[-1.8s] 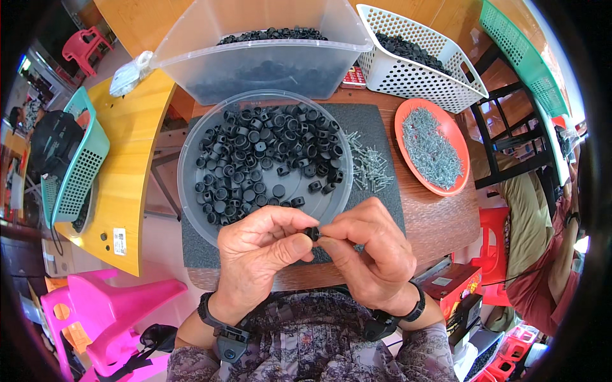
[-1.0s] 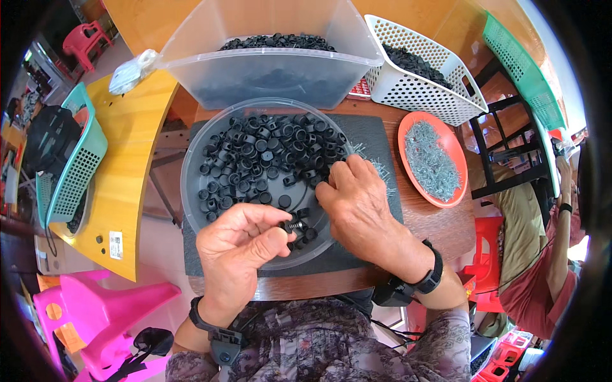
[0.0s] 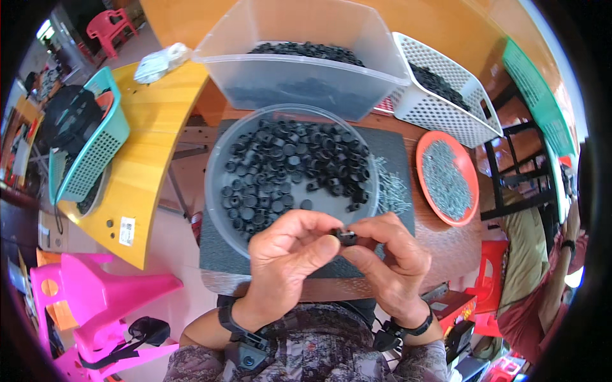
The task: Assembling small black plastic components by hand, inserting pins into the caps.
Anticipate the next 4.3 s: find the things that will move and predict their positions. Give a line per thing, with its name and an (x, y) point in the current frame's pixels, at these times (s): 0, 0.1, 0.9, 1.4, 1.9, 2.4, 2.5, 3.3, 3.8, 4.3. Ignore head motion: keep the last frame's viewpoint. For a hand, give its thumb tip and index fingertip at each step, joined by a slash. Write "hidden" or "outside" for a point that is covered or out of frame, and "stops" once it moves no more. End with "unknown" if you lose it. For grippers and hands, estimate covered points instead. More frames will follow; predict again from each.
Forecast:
small black plastic inner cap: (336, 234) (339, 237) (352, 244) (351, 246) (355, 250) (356, 256) (356, 257) hidden hidden hidden
black plastic outer cap: (349, 238) (354, 239) (364, 241) (360, 243) (361, 248) (361, 254) (361, 254) (362, 258) (364, 256) (367, 260)
small metal spring: (345, 234) (347, 237) (360, 244) hidden hidden hidden hidden hidden hidden hidden
left hand: (335, 241)/(336, 224) (336, 242)/(338, 226) (352, 255)/(343, 236) (354, 256)/(346, 238) (361, 262)/(355, 237) (364, 267)/(357, 237) (364, 269)/(357, 238) (365, 270)/(356, 247) (365, 270)/(359, 248) (371, 273)/(359, 251)
right hand: (348, 250)/(355, 231) (352, 251)/(358, 228) (370, 249)/(367, 226) (367, 251)/(367, 230) (366, 256)/(371, 239) (366, 261)/(373, 245) (367, 262)/(372, 247) (364, 266)/(369, 253) (365, 264)/(374, 251) (368, 267)/(375, 255)

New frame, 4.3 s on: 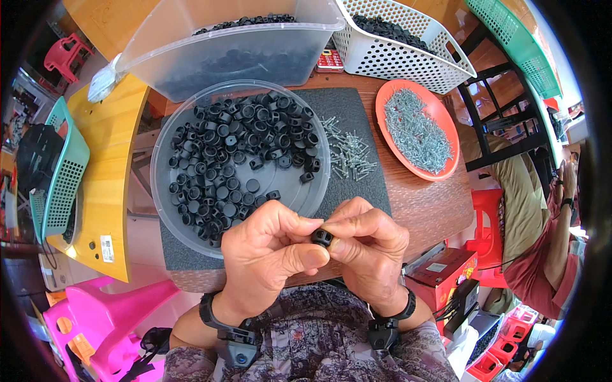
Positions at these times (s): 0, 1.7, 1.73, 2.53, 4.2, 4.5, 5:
left hand: (327, 253)/(312, 229) (236, 197)/(233, 175) (233, 190)/(232, 170) (225, 172)/(238, 161) (262, 188)/(254, 180) (251, 194)/(251, 189) (238, 191)/(242, 191)
right hand: (327, 244)/(330, 231) (405, 68)/(406, 67) (408, 48)/(411, 48) (384, 96)/(384, 86) (351, 169)/(348, 157) (325, 168)/(312, 158) (299, 178)/(299, 171)

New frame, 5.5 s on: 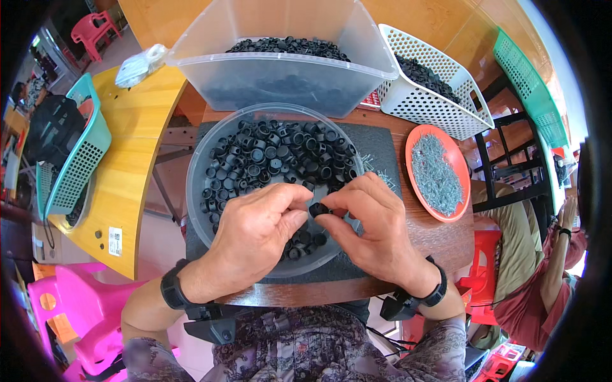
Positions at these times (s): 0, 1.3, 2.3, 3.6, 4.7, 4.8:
black plastic outer cap: (318, 209) (382, 242) (354, 235) stops
small black plastic inner cap: hidden (371, 231) (353, 287) (361, 274) (351, 274) (347, 280)
left hand: (303, 218)/(307, 199) (363, 254)/(368, 244) (355, 294)/(353, 281) (356, 278)/(359, 263) (350, 282)/(350, 263) (346, 286)/(348, 267)
right hand: (330, 220)/(333, 207) (380, 251)/(391, 240) (389, 221)/(390, 214) (396, 238)/(395, 226) (363, 281)/(372, 269) (362, 285)/(369, 273)

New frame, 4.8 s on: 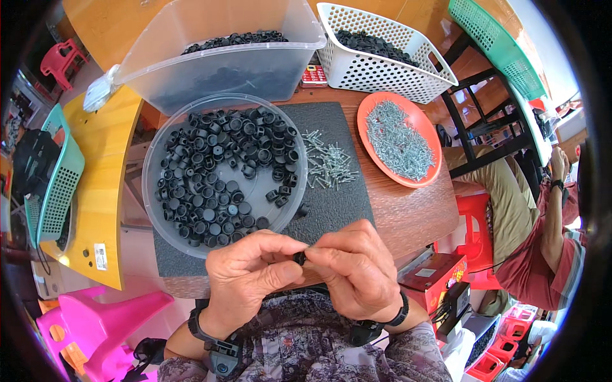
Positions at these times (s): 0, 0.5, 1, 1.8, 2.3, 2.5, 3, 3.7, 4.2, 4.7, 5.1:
black plastic outer cap: (301, 211) (309, 207) (319, 213) (312, 237) stops
small black plastic inner cap: (299, 258) (285, 246) (280, 244) (299, 243) (299, 242) (302, 241) (298, 244) (297, 243) (302, 242) stops
small metal spring: hidden (295, 246) (291, 244) (309, 243) (310, 239) (311, 238) (307, 241) (307, 241) (310, 238) hidden hidden
left hand: (299, 264)/(299, 244) (284, 253)/(277, 233) (279, 254)/(276, 232) (299, 252)/(295, 231) (302, 251)/(295, 231) (303, 251)/(296, 231) (300, 252)/(292, 233) (301, 251)/(292, 232) (306, 251)/(297, 235) (312, 249)/(300, 235) (314, 250)/(304, 234)
right hand: (321, 263)/(317, 247) (321, 217)/(321, 198) (320, 225)/(321, 208) (317, 248)/(308, 224) (328, 235)/(310, 219) (330, 232)/(311, 217) (322, 240)/(314, 216) (325, 238)/(312, 219) (323, 243)/(318, 221) (325, 243)/(322, 223) (326, 241)/(323, 223)

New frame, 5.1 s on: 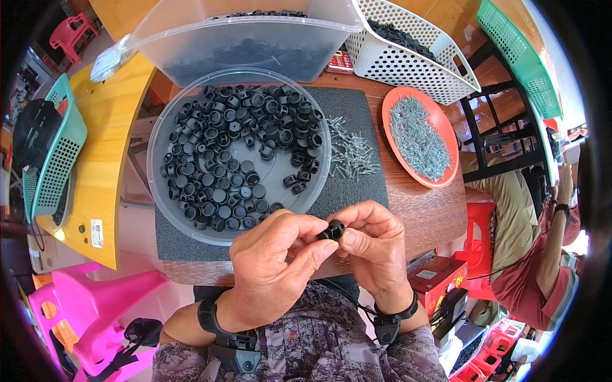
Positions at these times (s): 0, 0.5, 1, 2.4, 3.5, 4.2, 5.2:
black plastic outer cap: (335, 229) (329, 235) (333, 240) (329, 239) (332, 248) (352, 214) hidden
left hand: (331, 244)/(322, 226) (332, 250)/(323, 223) (337, 256)/(327, 226) (335, 252)/(327, 221) (346, 259)/(339, 229) (291, 220)/(294, 188) (268, 163)/(254, 158)
right hand: (343, 235)/(341, 216) (341, 241)/(339, 225) (343, 244)/(340, 232) (336, 240)/(339, 233) (327, 264)/(342, 239) (345, 224)/(359, 202) (396, 39)/(400, 35)

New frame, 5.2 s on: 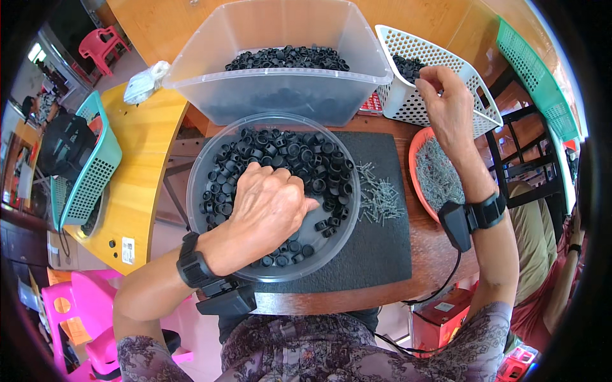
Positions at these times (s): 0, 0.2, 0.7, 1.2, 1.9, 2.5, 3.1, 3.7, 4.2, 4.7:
small black plastic inner cap: hidden hidden (301, 228) (309, 253) (316, 268) (316, 272) (316, 271) (318, 274) (326, 277) (330, 277)
left hand: (302, 205)/(289, 200) (304, 207)/(294, 203) (299, 241)/(299, 225) (312, 267)/(311, 244) (311, 280)/(309, 253) (318, 282)/(311, 262) (317, 280)/(312, 260) (318, 281)/(314, 261) (323, 285)/(322, 263) (328, 287)/(320, 263)
right hand: (422, 82)/(426, 76) (416, 108)/(419, 100) (357, 232)/(360, 220) (324, 259)/(324, 250) (324, 276)/(333, 260) (383, 232)/(387, 223) (372, 222)/(377, 220) (376, 243)/(378, 231) (344, 280)/(354, 268) (344, 280)/(354, 273)

